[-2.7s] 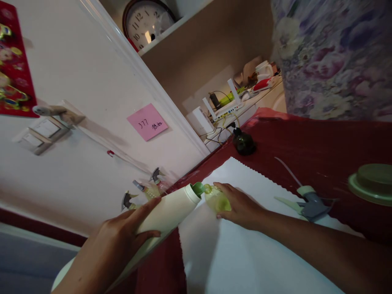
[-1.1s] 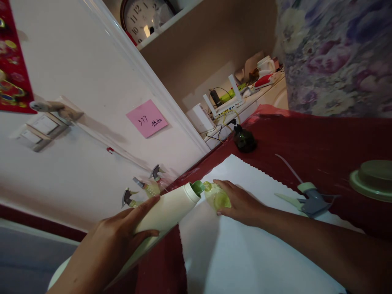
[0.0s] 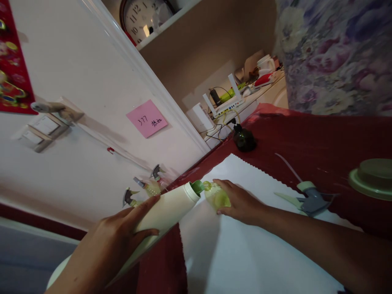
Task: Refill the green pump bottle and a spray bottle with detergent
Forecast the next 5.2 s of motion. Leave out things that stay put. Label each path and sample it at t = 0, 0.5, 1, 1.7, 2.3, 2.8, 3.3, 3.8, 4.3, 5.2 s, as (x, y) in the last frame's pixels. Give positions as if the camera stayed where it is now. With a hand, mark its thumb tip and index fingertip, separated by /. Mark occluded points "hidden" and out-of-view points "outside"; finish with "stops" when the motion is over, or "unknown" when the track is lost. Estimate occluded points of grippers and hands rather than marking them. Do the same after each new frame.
white detergent jug with green spout: (147, 227) (147, 227) (148, 226) (148, 227) (148, 228) (148, 228) (148, 229) (150, 231) (154, 233) (176, 203)
left hand: (153, 224)/(157, 197) (153, 223)/(157, 196) (153, 224)/(157, 197) (153, 225)/(157, 197) (152, 224)/(157, 198) (152, 225)/(157, 197) (154, 224)/(157, 197) (156, 224)/(159, 199) (149, 220)/(142, 197) (165, 206)/(151, 197)

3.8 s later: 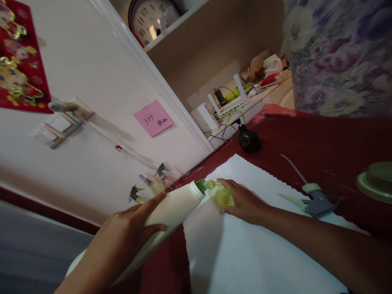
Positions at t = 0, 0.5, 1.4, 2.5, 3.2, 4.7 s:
translucent yellow spray bottle body: (222, 197) (224, 198) (224, 199) (226, 215) (224, 217) (229, 214)
gray and green trigger spray head: (318, 203) (318, 203) (318, 203) (318, 203) (324, 206) (206, 193)
white detergent jug with green spout: (156, 225) (160, 227) (180, 200) (176, 200) stops
left hand: (161, 219)/(164, 195) (155, 214)/(148, 192) (169, 202)/(156, 193) (210, 227)/(202, 210) (226, 232)/(211, 206) (239, 230)/(221, 199)
right hand: (223, 209)/(215, 180) (224, 208)/(219, 181) (224, 209)/(221, 181) (232, 235)/(225, 188) (351, 220)/(311, 203) (207, 204)/(211, 204)

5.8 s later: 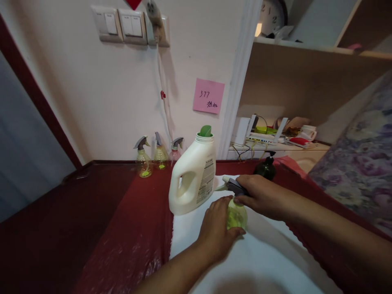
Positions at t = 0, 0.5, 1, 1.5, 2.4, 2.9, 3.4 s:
gray and green trigger spray head: (237, 189) (239, 189) (236, 188) (237, 191) (241, 196) stops
left hand: (243, 233)/(235, 200) (245, 236)/(235, 198) (242, 203)/(238, 200) (241, 205)/(237, 199) (248, 207)/(237, 194) (245, 206)/(237, 194) (242, 203)/(241, 194)
right hand: (236, 198)/(241, 200) (235, 198)/(240, 200) (235, 197)/(239, 199) (243, 192)/(224, 192) (244, 195)/(238, 196) stops

